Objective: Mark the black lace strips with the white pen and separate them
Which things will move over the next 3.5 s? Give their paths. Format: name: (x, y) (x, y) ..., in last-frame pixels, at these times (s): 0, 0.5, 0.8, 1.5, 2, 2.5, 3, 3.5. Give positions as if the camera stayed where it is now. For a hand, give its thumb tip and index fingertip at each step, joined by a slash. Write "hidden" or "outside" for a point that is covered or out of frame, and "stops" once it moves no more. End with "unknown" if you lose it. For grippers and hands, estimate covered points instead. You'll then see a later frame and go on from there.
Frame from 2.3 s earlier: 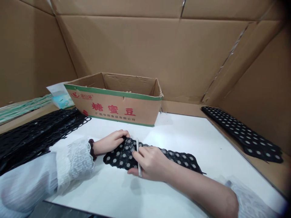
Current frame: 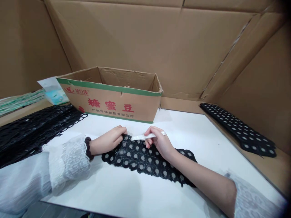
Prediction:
white marking pen: (148, 136) (146, 140) (146, 143) (141, 153) (143, 142) (145, 142) (146, 140) (147, 137)
left hand: (120, 137)/(126, 139) (120, 137)/(126, 139) (126, 135)/(125, 140) (128, 139)/(123, 143) (124, 132)/(119, 136) (123, 131)/(118, 136) (123, 134)/(120, 138) (124, 132)/(122, 137)
right hand: (150, 128)/(148, 135) (146, 134)/(142, 139) (144, 139)/(145, 145) (137, 149)/(135, 148) (139, 141)/(140, 149) (140, 137)/(139, 150) (144, 133)/(140, 147) (145, 132)/(141, 146)

